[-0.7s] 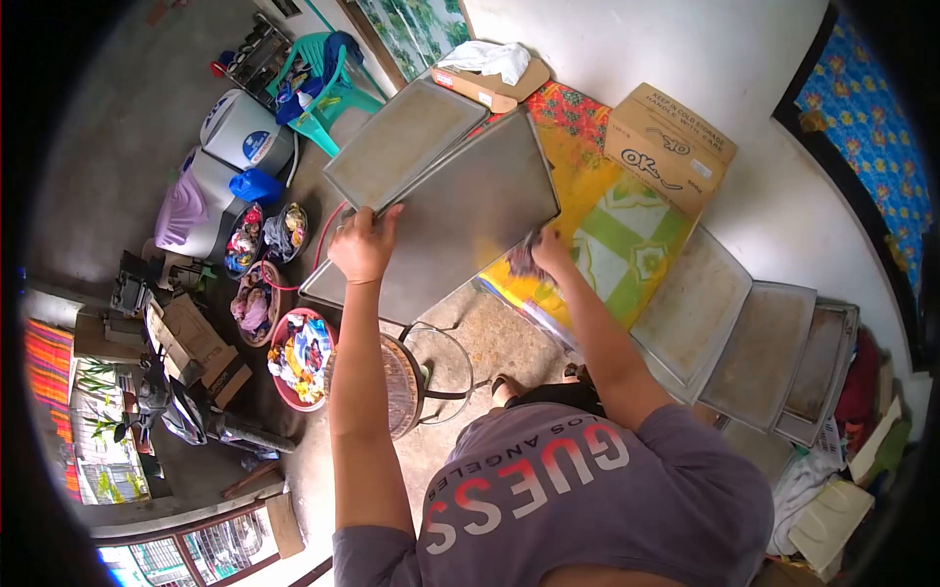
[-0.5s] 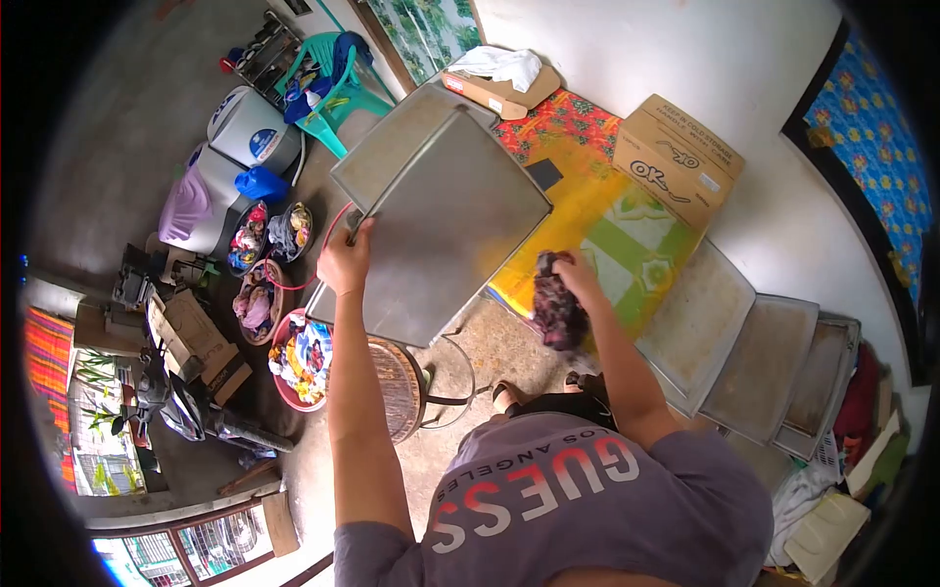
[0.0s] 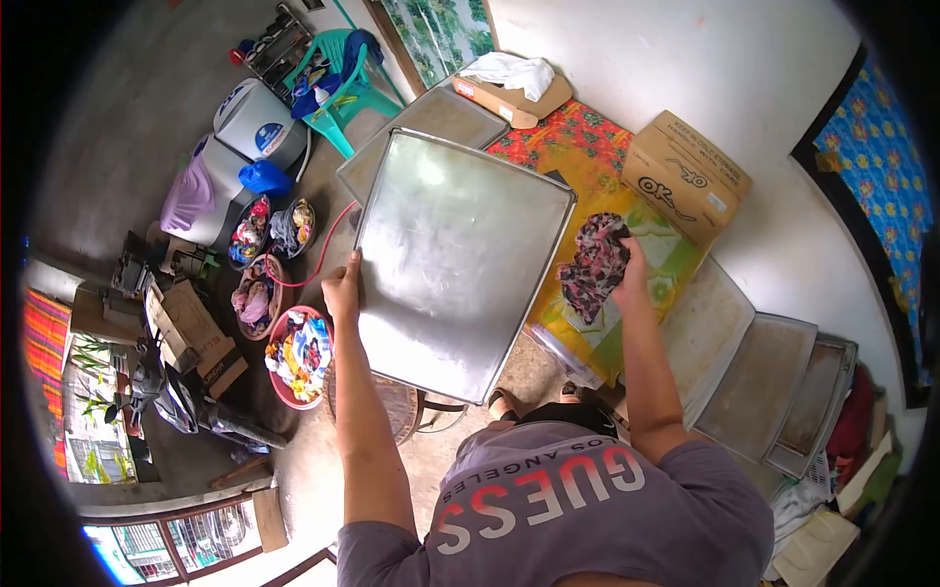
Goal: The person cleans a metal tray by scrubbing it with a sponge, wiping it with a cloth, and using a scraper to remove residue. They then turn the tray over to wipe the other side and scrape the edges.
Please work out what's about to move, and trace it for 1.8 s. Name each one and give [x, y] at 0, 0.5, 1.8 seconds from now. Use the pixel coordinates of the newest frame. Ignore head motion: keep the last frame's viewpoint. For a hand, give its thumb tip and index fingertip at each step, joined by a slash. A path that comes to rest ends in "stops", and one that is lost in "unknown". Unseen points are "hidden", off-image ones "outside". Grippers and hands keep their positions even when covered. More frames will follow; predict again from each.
large metal baking tray: [452, 264] [429, 285] [422, 305]
black square scraper: [549, 186] [549, 186] [501, 235]
left hand: [356, 252]/[354, 283] [355, 271]/[345, 297] [361, 301]/[358, 324]
right hand: [622, 238]/[614, 226] [574, 215]/[591, 196] [503, 232]/[503, 224]

